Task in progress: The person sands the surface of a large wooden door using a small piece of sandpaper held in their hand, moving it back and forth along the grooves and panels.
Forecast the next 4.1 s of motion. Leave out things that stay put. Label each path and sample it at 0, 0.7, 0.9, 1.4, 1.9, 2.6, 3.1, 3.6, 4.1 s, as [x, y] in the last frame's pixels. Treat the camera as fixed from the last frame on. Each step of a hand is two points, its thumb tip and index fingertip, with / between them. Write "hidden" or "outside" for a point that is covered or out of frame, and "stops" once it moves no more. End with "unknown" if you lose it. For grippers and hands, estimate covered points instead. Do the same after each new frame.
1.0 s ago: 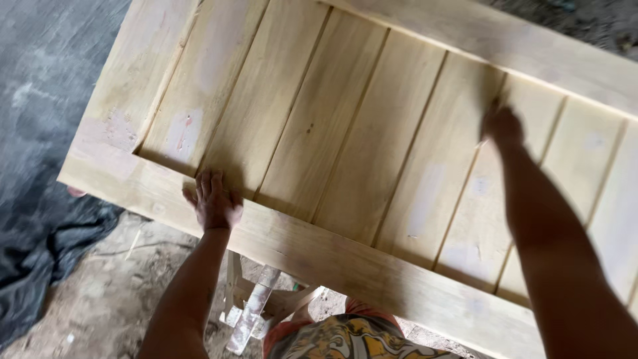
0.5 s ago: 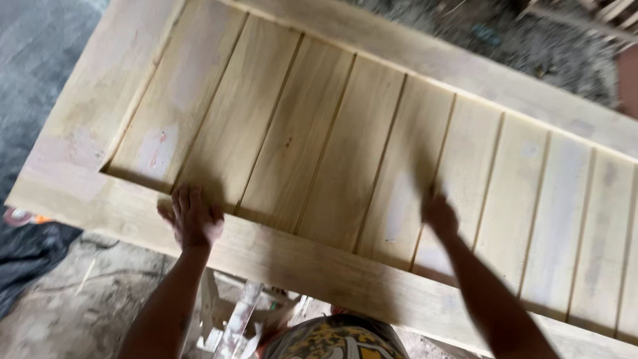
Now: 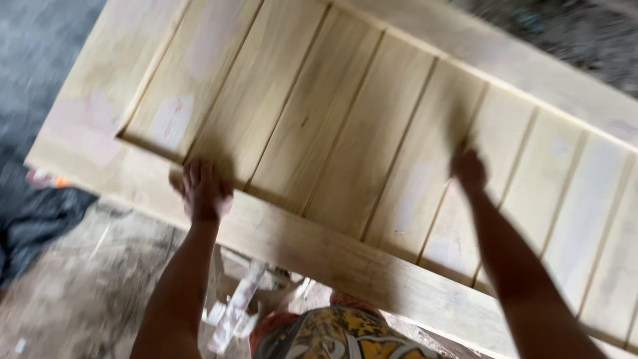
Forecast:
sandpaper folded over a thin wooden strip: [459, 160] [485, 106] [472, 139] [455, 178] [447, 170] [480, 111] [436, 231] [473, 123] [448, 233]
left hand: [223, 182]/[211, 162] [223, 186]/[209, 164] [224, 186]/[209, 166] [227, 181]/[212, 160] [220, 181]/[206, 160] [226, 193]/[212, 176] [226, 188]/[212, 169] [220, 186]/[206, 169] [235, 175]/[220, 158]
right hand: [462, 142]/[467, 134] [472, 106]/[493, 97] [467, 129]/[482, 138] [455, 167]/[465, 181] [451, 155]/[458, 170] [472, 109]/[484, 83] [433, 218]/[448, 218] [467, 133]/[479, 129] [459, 238]/[458, 244]

